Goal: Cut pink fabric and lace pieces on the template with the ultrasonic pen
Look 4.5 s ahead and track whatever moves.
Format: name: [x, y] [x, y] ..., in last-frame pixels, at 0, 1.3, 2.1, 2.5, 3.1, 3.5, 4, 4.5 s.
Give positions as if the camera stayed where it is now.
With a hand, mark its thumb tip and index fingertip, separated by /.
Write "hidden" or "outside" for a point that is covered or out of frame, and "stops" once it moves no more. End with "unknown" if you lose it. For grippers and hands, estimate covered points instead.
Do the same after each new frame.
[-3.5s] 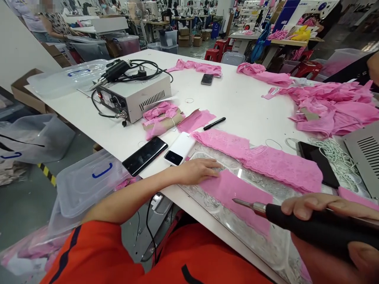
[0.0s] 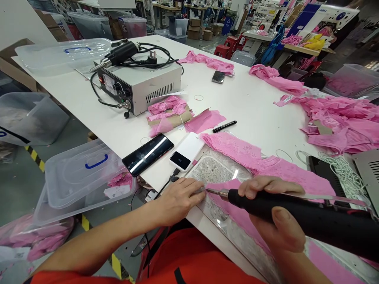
black ultrasonic cutting pen: [305, 219] outside outside outside outside outside outside [369, 198]
left hand: [195, 197]/[204, 195] [238, 216]/[242, 204] [251, 226]/[265, 217] [250, 226]/[265, 218] [252, 227]/[267, 218] [227, 209]/[237, 199] [208, 199]/[218, 193] [208, 199]/[218, 193]
right hand: [276, 206]/[271, 193] [331, 186]/[334, 179] outside outside outside outside [335, 187]/[335, 181] [319, 179]/[320, 173]

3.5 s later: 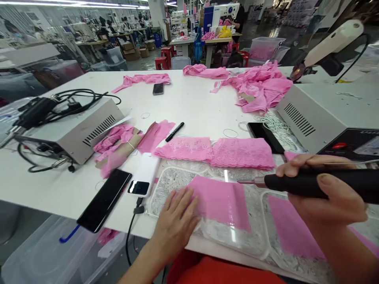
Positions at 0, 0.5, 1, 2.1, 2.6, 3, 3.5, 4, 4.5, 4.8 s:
black ultrasonic cutting pen: [335, 185] [261, 166] [250, 163] [238, 170] [231, 170] [221, 178] [214, 182] [202, 187] [225, 172] [362, 178]
left hand: [196, 214]/[200, 200] [177, 215]/[183, 203] [176, 215]/[183, 204] [173, 218]/[179, 205] [173, 219]/[178, 206] [173, 220]/[176, 206] [173, 221]/[175, 205] [173, 221]/[174, 205] [170, 218]/[175, 204] [182, 218]/[190, 207]
right hand: [312, 176]/[310, 167] [234, 163]/[233, 157] [225, 161]/[225, 155] [217, 167]/[215, 162] [210, 169]/[210, 166] [203, 176]/[200, 170] [195, 179]/[194, 174] [184, 185]/[183, 179] [202, 174]/[201, 167] [312, 168]/[305, 161]

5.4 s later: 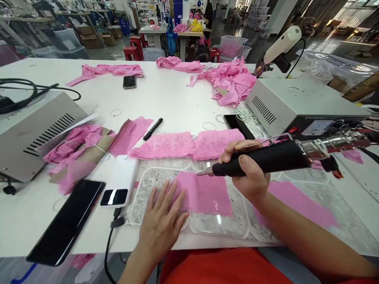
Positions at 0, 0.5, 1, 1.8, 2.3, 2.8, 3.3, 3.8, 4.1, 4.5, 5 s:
black ultrasonic cutting pen: [266, 159] [255, 158] [256, 157] [284, 154] [277, 157] [322, 161] [334, 173] [327, 172] [345, 181] [350, 191] outside
left hand: [184, 209]/[186, 193] [182, 210]/[185, 194] [183, 209]/[185, 193] [182, 209]/[185, 193] [182, 209]/[185, 193] [184, 209]/[187, 195] [196, 224]/[200, 207] [195, 221]/[198, 206] [195, 223]/[198, 207] [193, 221]/[197, 207] [198, 221]/[204, 209]
right hand: [239, 157]/[239, 151] [230, 156]/[229, 151] [230, 155]/[231, 151] [251, 151]/[250, 148] [248, 154]/[247, 152] [290, 158]/[286, 154] [300, 168]/[292, 163] [294, 170]/[289, 164] [308, 179]/[298, 171] [314, 192]/[302, 180] [353, 185]/[339, 173]

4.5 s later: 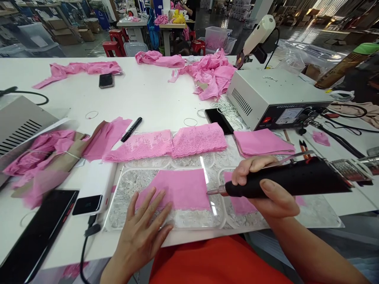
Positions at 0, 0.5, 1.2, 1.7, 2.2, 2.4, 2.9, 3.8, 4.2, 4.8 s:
black ultrasonic cutting pen: [290, 179] [334, 175] [333, 163] [331, 161] [330, 159] [327, 160] [350, 163] [362, 170] [357, 173] [377, 168]
left hand: [170, 220]/[173, 206] [173, 220]/[179, 207] [239, 217]/[242, 196] [237, 215]/[242, 194] [237, 215]/[242, 194] [238, 216]/[243, 194] [239, 229]/[242, 214] [243, 235]/[243, 217] [243, 234]/[243, 216] [233, 201]/[236, 185]
right hand: [264, 182]/[255, 171] [296, 172]/[286, 161] [299, 157]/[294, 150] [298, 155]/[293, 149] [296, 155]/[291, 148] [295, 155]/[290, 151] [312, 161]/[303, 155] [327, 176]/[313, 166] [326, 180]/[309, 171] [335, 161]/[334, 154]

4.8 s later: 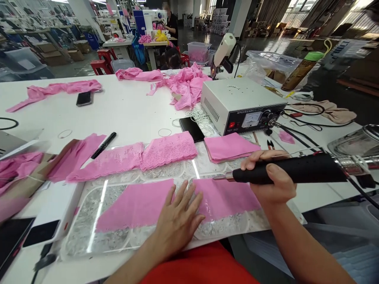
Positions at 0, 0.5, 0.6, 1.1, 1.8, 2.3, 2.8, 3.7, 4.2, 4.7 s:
black ultrasonic cutting pen: [293, 170] [282, 170] [280, 169] [313, 170] [336, 170] [336, 173] [342, 174] [372, 190] [359, 183] outside
left hand: [199, 211]/[202, 194] [198, 209]/[202, 193] [198, 209]/[201, 193] [196, 208]/[203, 193] [194, 208]/[203, 192] stops
right hand: [266, 166]/[264, 159] [256, 166]/[254, 162] [254, 166]/[253, 162] [285, 165]/[282, 159] [303, 163]/[302, 158] [302, 164]/[301, 160] [311, 166]/[310, 161] [334, 179]/[330, 172] [324, 174]/[321, 170] [352, 187]/[345, 181]

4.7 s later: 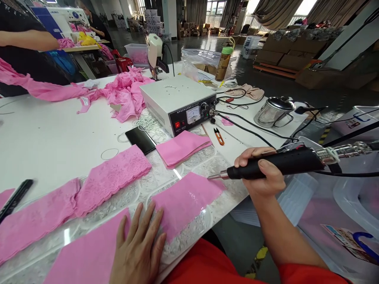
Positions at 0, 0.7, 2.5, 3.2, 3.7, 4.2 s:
black ultrasonic cutting pen: [281, 164] [310, 172] hidden hidden hidden hidden
pink fabric and lace piece: [88, 255] [88, 255] [88, 255] [88, 255] [106, 272] [104, 257]
pink fabric and lace piece: [186, 200] [186, 200] [115, 261] [80, 278] outside outside
left hand: [157, 233]/[163, 208] [157, 232]/[163, 208] [75, 262]/[89, 240] outside outside outside
right hand: [260, 163]/[256, 157] [284, 167]/[278, 162] [203, 226]/[200, 219] [134, 250]/[133, 258] [136, 271]/[123, 272] [108, 261]/[130, 252]

